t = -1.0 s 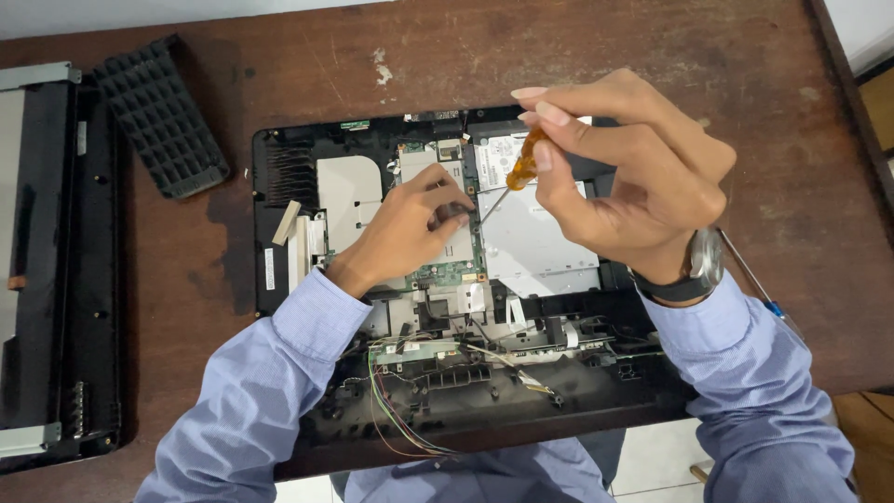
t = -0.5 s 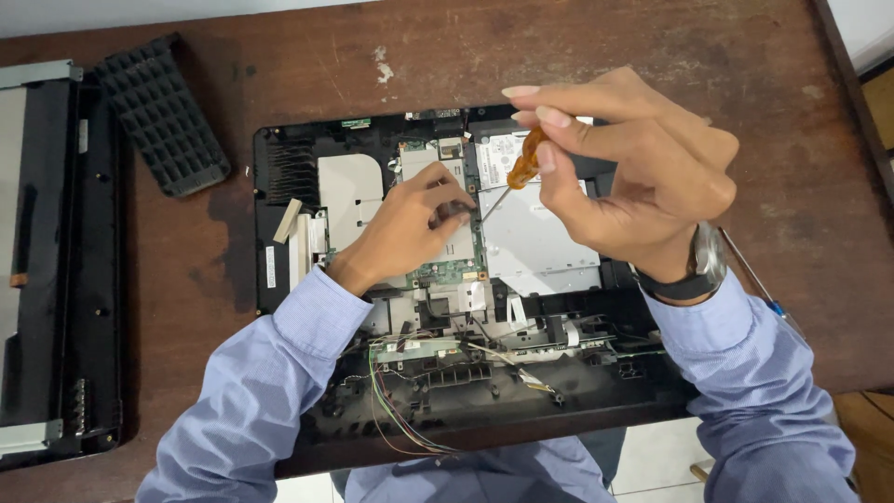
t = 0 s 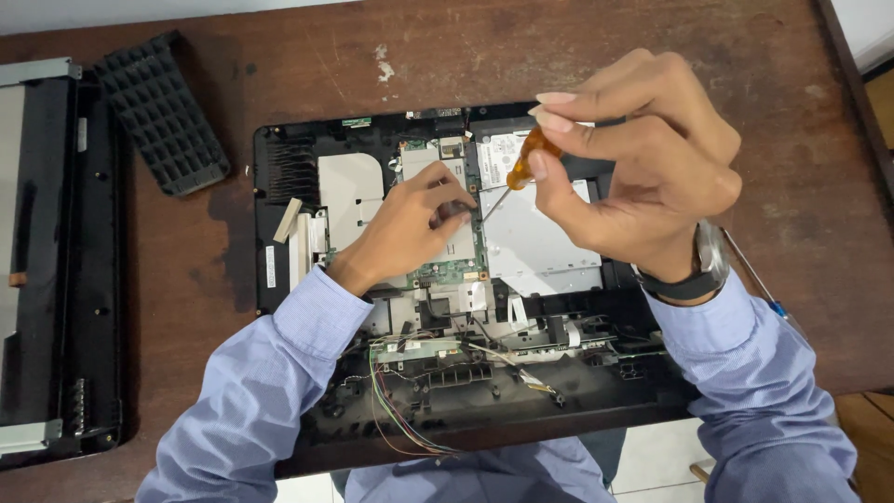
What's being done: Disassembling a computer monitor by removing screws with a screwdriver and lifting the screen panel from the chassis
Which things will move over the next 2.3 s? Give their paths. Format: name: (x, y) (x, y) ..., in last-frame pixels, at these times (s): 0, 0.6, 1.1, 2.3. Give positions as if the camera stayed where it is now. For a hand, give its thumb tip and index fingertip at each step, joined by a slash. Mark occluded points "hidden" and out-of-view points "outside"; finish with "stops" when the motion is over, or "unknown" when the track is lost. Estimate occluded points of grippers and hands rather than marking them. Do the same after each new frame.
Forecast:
right hand: (532, 134)/(555, 134) (508, 151)/(537, 152) (509, 162)/(545, 138) (536, 130)/(570, 153)

